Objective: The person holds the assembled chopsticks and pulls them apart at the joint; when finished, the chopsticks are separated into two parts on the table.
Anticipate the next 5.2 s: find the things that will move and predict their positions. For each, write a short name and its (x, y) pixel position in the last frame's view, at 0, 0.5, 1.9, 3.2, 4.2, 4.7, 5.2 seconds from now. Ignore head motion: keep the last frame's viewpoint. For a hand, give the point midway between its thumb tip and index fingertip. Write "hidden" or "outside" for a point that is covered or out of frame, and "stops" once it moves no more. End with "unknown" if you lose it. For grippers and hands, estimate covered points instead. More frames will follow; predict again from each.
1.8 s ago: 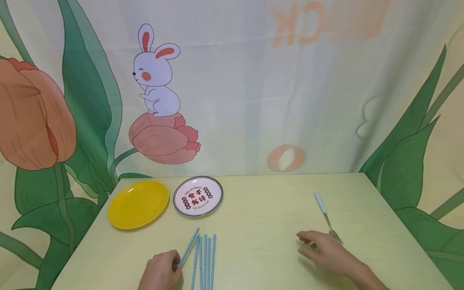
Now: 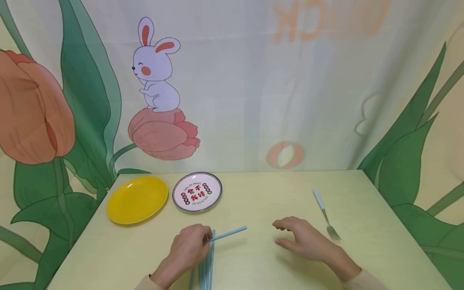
light blue chopstick handle half: (232, 232) (243, 233) (255, 235) (298, 219) (284, 231) (285, 233) (286, 237)
light blue chopstick tip half: (207, 241) (217, 239) (229, 236) (190, 225) (212, 226) (219, 226) (223, 229)
left hand: (211, 234) (220, 232) (234, 230) (199, 219) (217, 220) (223, 220) (227, 222)
right hand: (271, 226) (260, 224) (248, 229) (281, 217) (272, 225) (272, 229) (273, 232)

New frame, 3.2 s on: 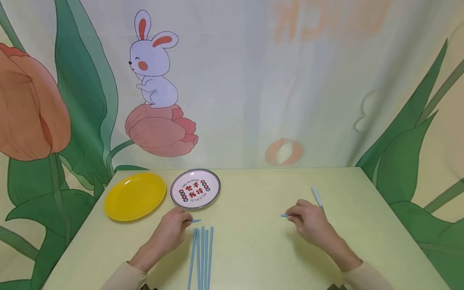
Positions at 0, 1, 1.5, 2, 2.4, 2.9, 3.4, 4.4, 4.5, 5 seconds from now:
light blue chopstick handle half: (296, 217) (282, 228) (283, 231) (284, 234) (286, 237) (286, 240) (287, 244) (287, 253) (288, 254) (288, 259)
light blue chopstick tip half: (188, 222) (211, 224) (217, 224) (221, 226) (223, 226) (226, 226) (228, 227) (230, 229) stops
left hand: (197, 217) (215, 217) (221, 218) (225, 220) (227, 219) (230, 219) (231, 220) (234, 222) stops
right hand: (280, 214) (270, 223) (270, 226) (271, 230) (272, 231) (273, 233) (273, 238) (275, 247) (275, 248) (275, 251)

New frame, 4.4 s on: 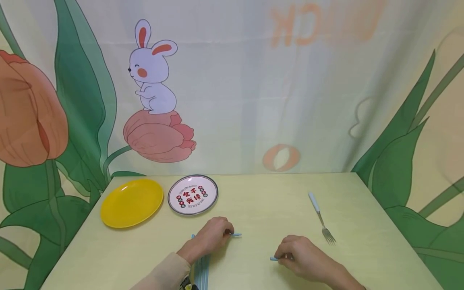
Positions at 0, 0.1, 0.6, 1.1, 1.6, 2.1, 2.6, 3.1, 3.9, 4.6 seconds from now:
light blue chopstick handle half: (286, 259) (286, 259) (286, 264) (286, 268) (286, 271) (285, 272) (286, 273) (287, 276) stops
left hand: (232, 227) (232, 227) (233, 228) (233, 229) (233, 228) (227, 226) (220, 226) (210, 230) (200, 245) (195, 254)
right hand: (273, 253) (273, 253) (273, 257) (273, 260) (272, 262) (271, 263) (272, 265) (273, 267) (276, 269) (276, 269)

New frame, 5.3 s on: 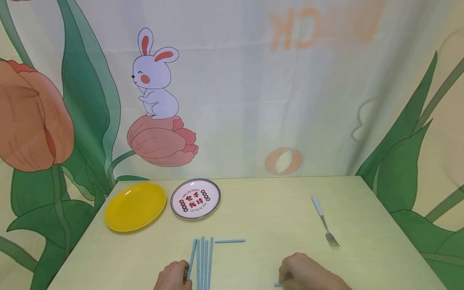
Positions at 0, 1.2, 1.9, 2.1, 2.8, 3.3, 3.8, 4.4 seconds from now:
light blue chopstick handle half: (193, 254) (193, 252) (196, 244) (199, 242) (214, 237) (223, 235) (232, 233) (240, 233)
light blue chopstick tip half: (187, 280) (182, 277) (183, 269) (184, 264) (192, 252) (200, 245) (207, 240) (216, 239)
left hand: (194, 266) (189, 267) (191, 257) (192, 254) (199, 242) (206, 237) (215, 231) (221, 230)
right hand: (278, 274) (277, 274) (276, 268) (274, 261) (268, 246) (261, 237) (257, 231) (250, 228)

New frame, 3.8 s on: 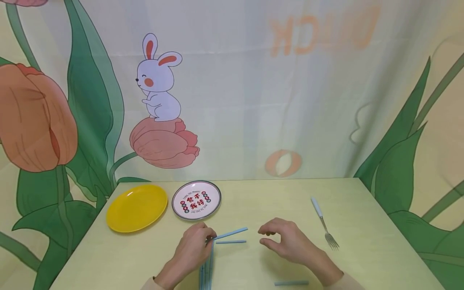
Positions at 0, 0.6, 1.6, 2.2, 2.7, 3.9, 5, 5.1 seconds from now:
light blue chopstick handle half: (233, 233) (241, 232) (250, 233) (252, 237) (296, 222) (287, 233) (287, 243) (287, 244)
light blue chopstick tip half: (209, 240) (217, 238) (225, 237) (227, 238) hidden (202, 233) (212, 232) (214, 232)
left hand: (216, 232) (222, 230) (231, 229) (234, 229) unknown
right hand: (258, 231) (250, 228) (244, 229) (244, 230) (282, 217) (273, 227) (273, 237) (273, 238)

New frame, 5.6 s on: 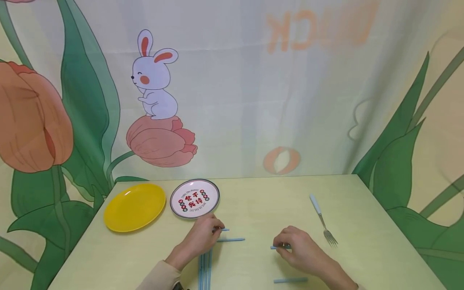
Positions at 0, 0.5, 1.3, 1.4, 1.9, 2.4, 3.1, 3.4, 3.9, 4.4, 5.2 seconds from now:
light blue chopstick handle half: (286, 247) (285, 254) (285, 259) (285, 260) (285, 264) (286, 266) (287, 269) (288, 271) (287, 274) stops
light blue chopstick tip half: (217, 230) (220, 231) (223, 233) (224, 233) (225, 234) (227, 237) stops
left hand: (224, 223) (226, 223) (230, 225) (231, 225) (232, 226) (233, 228) (233, 229) (234, 229) (234, 229) (234, 229) (228, 228)
right hand: (272, 241) (271, 246) (271, 252) (271, 253) (271, 256) (271, 258) (272, 259) (272, 262) (271, 265) stops

